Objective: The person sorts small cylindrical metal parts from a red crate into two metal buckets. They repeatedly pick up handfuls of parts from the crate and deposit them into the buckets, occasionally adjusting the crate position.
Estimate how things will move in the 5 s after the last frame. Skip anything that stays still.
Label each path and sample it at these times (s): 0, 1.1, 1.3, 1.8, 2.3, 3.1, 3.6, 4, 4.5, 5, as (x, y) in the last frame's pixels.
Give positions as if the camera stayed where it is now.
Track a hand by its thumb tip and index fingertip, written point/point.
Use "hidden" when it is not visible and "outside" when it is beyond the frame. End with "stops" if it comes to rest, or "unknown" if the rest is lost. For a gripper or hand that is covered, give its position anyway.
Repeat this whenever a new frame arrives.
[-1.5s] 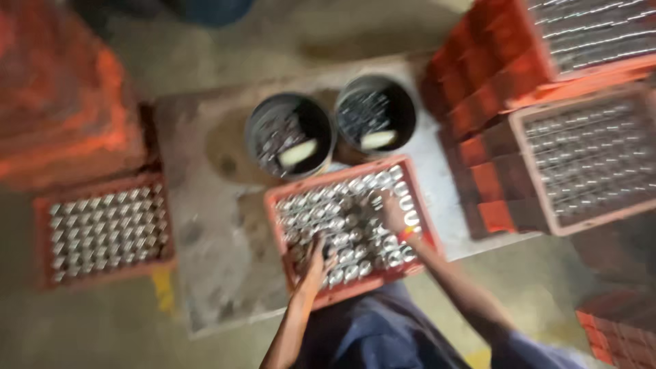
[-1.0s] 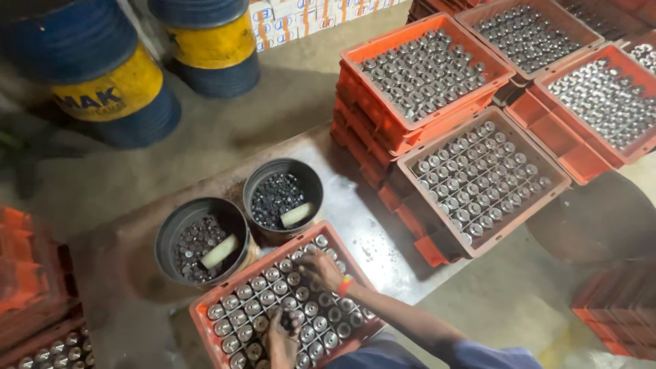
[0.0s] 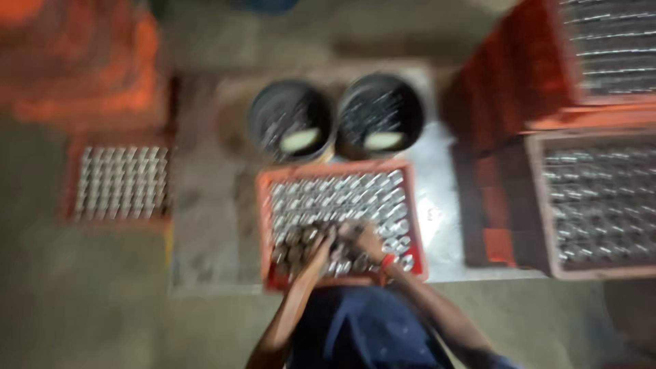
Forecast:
handful of small black caps: hidden hidden hidden hidden hidden (398, 133) (347, 239) (345, 245) (339, 250) (344, 256)
left hand: (338, 227)/(340, 226) (332, 230)/(341, 228) (328, 236)/(334, 235) (334, 233)/(338, 238) (311, 236)/(319, 236) (325, 224)/(334, 226) (349, 227)/(363, 222) (336, 232)/(349, 229) (332, 232)/(342, 229) (337, 239)/(348, 238)
right hand: (341, 229)/(339, 234) (362, 219)/(360, 211) (377, 197)/(371, 193) (371, 207)/(364, 201) (354, 127)/(363, 96) (399, 107)/(395, 114) (330, 252)/(330, 245) (366, 215)/(367, 206) (370, 221)/(370, 210) (380, 233)/(377, 226)

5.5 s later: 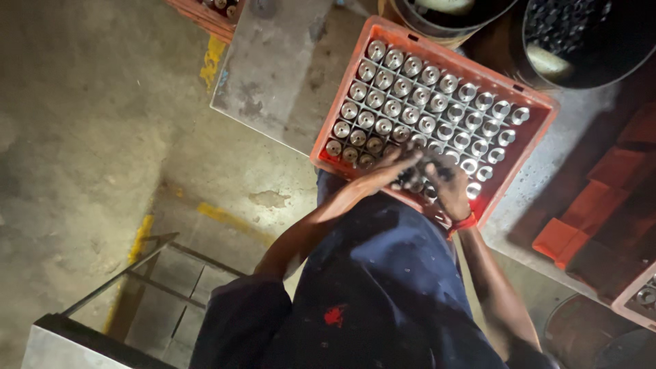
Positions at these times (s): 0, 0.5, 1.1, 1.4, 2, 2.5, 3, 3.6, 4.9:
handful of small black caps: (408, 172) (388, 164) (386, 161) (403, 176) (398, 173) (389, 167) (391, 169) (388, 157) (408, 178)
left hand: (418, 155)/(424, 140) (392, 144)/(399, 148) (392, 144)/(401, 144) (414, 163)/(416, 162) (406, 159)/(418, 152) (387, 150)/(397, 154) (399, 150)/(405, 153) (401, 152)/(402, 151) (416, 161)/(418, 168)
right hand: (425, 166)/(425, 160) (440, 168)/(442, 161) (425, 174)/(421, 164) (420, 178)/(422, 169) (424, 186)/(429, 174) (418, 190)/(415, 179) (412, 190)/(411, 181) (426, 175)/(424, 163) (425, 161)/(422, 156)

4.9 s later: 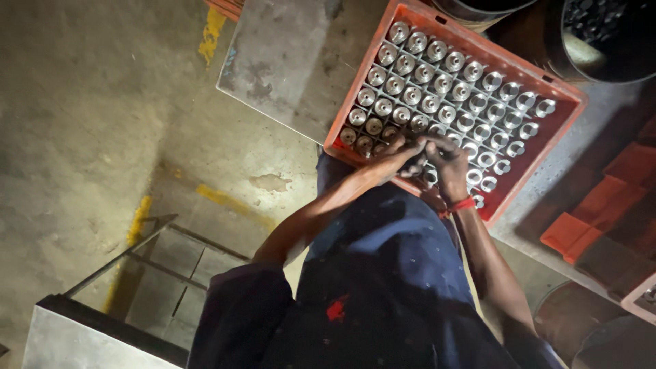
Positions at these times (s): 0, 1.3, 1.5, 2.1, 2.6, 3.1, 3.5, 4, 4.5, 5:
handful of small black caps: (412, 159) (405, 138) (400, 145) (402, 134) (389, 135) (394, 125) (391, 127) (396, 131) (403, 138) (389, 137)
left hand: (422, 141)/(423, 149) (404, 120)/(414, 122) (402, 123)/(415, 131) (410, 114)/(410, 118) (398, 113)/(406, 112) (397, 105)/(402, 105) (394, 103)/(406, 104) (406, 117)/(411, 112) (407, 125)/(414, 105) (398, 118)/(401, 121)
right hand: (431, 141)/(429, 136) (452, 117)/(457, 111) (460, 101)/(456, 95) (433, 114)/(439, 104) (467, 70)/(465, 66) (447, 90)/(450, 83) (450, 66)/(454, 51) (447, 92)/(449, 89) (417, 121)/(417, 112) (431, 106)/(427, 99)

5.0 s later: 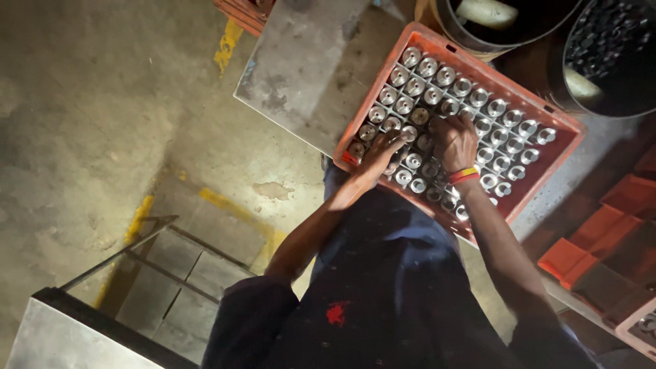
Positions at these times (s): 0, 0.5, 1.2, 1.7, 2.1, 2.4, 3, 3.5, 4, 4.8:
handful of small black caps: hidden hidden (588, 54) (630, 57) (412, 156) (403, 165) (387, 163) (386, 167) (361, 191) (371, 181)
left hand: (405, 138)/(408, 141) (378, 137)/(380, 134) (381, 126)/(386, 128) (387, 127)/(391, 128) (420, 134)/(436, 141) (412, 139)/(428, 148) (388, 143)/(402, 149) (397, 160)/(406, 151) (356, 176)/(365, 176) (379, 162)/(382, 172)
right hand: (437, 129)/(433, 122) (604, 37)/(611, 37) outside/(589, 12) outside/(641, 28) (427, 131)/(424, 138) (413, 146)/(411, 144) (438, 149)/(437, 138) (418, 169)/(427, 153) (411, 167)/(403, 156) (407, 204)/(411, 191)

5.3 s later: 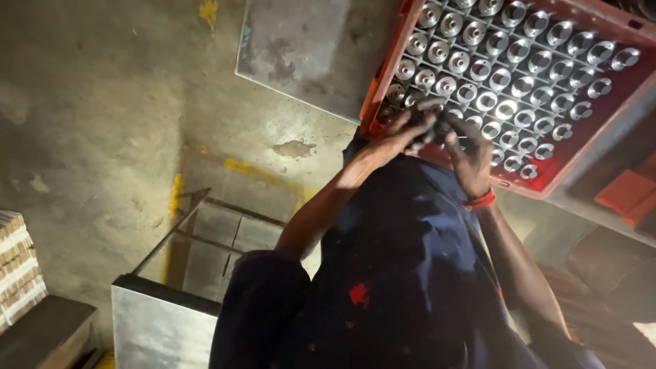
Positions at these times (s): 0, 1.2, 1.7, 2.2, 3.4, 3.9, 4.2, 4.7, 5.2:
handful of small black caps: (428, 128) (395, 104) (421, 106) (407, 112) (417, 99) (419, 91) (412, 85) (422, 84) (419, 76)
left hand: (428, 122)/(438, 109) (390, 87)/(407, 85) (428, 102)/(431, 85) (407, 87)/(411, 99) (422, 79)/(427, 78) (421, 62)/(427, 62) (410, 61)/(420, 62) (429, 64)/(436, 50) (422, 56)/(430, 56)
right hand: (444, 135)/(445, 120) (438, 112)/(441, 96) (434, 112)/(435, 85) (449, 80)/(439, 72) (458, 58)/(454, 45) (464, 60)/(466, 49) (474, 19)/(470, 15) (479, 26)/(476, 20) (480, 9)/outside

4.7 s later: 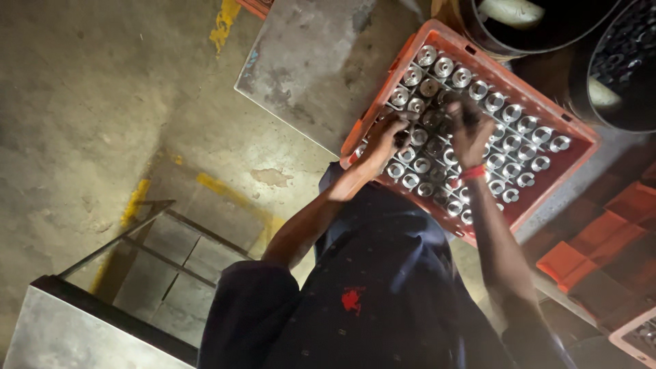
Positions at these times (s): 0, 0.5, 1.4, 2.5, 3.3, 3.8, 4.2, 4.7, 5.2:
handful of small black caps: hidden hidden hidden (648, 52) (416, 146) (393, 133) (381, 132) (395, 133) (389, 130)
left hand: (408, 124)/(416, 114) (403, 116)/(410, 118) (393, 108)/(394, 109) (395, 104)/(395, 108) (418, 116)/(437, 122) (395, 110)/(403, 115) (380, 100)/(393, 97) (392, 111)/(409, 114) (388, 107)/(404, 108)
right hand: (452, 102)/(450, 97) (454, 89)/(469, 69) (450, 80)/(446, 59) outside (410, 132)/(417, 126) (440, 67)/(444, 54) (427, 56)/(430, 38) (455, 108)/(454, 96) (431, 80)/(430, 70)

